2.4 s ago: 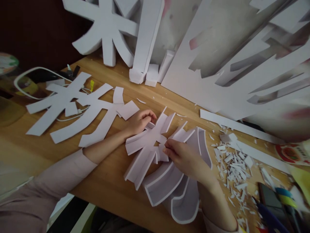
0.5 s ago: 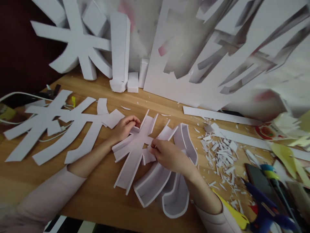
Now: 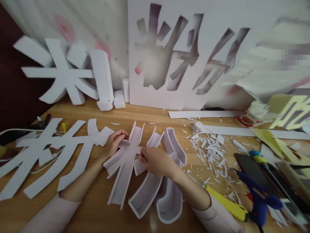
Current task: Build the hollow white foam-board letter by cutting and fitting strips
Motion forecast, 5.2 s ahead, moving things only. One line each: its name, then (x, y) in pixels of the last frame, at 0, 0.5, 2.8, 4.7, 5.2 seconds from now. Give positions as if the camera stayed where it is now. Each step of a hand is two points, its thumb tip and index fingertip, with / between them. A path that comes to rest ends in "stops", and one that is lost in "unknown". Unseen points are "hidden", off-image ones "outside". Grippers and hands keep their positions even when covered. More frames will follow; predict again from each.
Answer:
right hand: (143, 158)/(143, 160) (144, 161)/(143, 161) (143, 167)/(141, 162) (138, 167)/(137, 165) (139, 167)/(139, 165)

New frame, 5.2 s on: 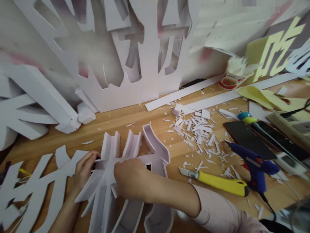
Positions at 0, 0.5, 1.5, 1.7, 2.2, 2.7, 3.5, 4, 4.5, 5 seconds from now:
left hand: (98, 155)/(98, 158) (97, 155)/(99, 158) (93, 159)/(99, 161) (94, 158)/(100, 160) (98, 150)/(101, 157) (98, 151)/(100, 158) (98, 151)/(100, 158) (94, 155)/(100, 160) stops
right hand: (118, 186)/(119, 182) (122, 180)/(123, 176) (155, 163)/(154, 163) (155, 162)/(154, 162) (152, 165)/(156, 159) unknown

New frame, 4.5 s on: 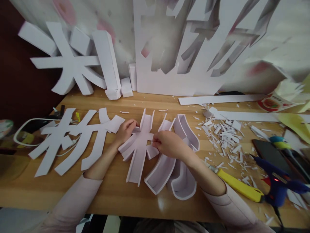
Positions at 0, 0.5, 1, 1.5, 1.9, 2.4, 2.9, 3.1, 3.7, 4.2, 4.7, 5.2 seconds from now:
right hand: (156, 144)/(154, 147) (156, 143)/(155, 147) (156, 143)/(155, 146) (157, 143)/(154, 145) (158, 143)/(154, 144) (157, 143)/(154, 144) (156, 143)/(153, 143) (156, 144)/(152, 144) (152, 154)/(146, 148) (149, 154)/(145, 150) unknown

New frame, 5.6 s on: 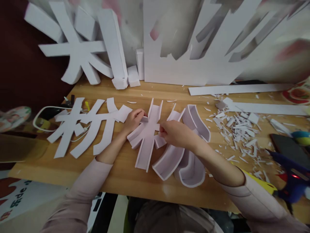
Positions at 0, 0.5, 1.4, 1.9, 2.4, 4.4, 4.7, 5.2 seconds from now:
left hand: (144, 113)/(144, 119) (143, 113)/(144, 119) (148, 112)/(145, 117) (147, 113)/(146, 114) (146, 112)/(145, 116) (142, 146)/(133, 132) stops
right hand: (163, 133)/(162, 135) (162, 132)/(160, 134) (153, 140)/(157, 137) (151, 138)/(152, 135) (156, 141)/(157, 137) unknown

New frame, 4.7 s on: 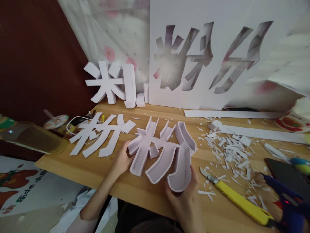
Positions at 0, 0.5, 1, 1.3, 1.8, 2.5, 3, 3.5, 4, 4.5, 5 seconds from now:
hollow white foam-board letter: (162, 149) (162, 150) (162, 148) (162, 148) (162, 148) (163, 151) (167, 154) (166, 153) (157, 143) (150, 151) (152, 151)
left hand: (139, 153)/(134, 142) (139, 154)/(134, 142) (139, 155)/(134, 145) (139, 156)/(134, 145) (139, 155)/(133, 145) (142, 150)/(137, 140) (146, 140)/(146, 132) (142, 143)/(143, 134) (142, 171)/(136, 164) (172, 231)/(173, 206) (128, 174)/(133, 159)
right hand: (169, 179)/(193, 164) (168, 187)/(189, 168) (169, 188)/(191, 168) (172, 185)/(190, 165) (171, 184)/(190, 166) (167, 200)/(181, 179) (169, 206)/(179, 187) unknown

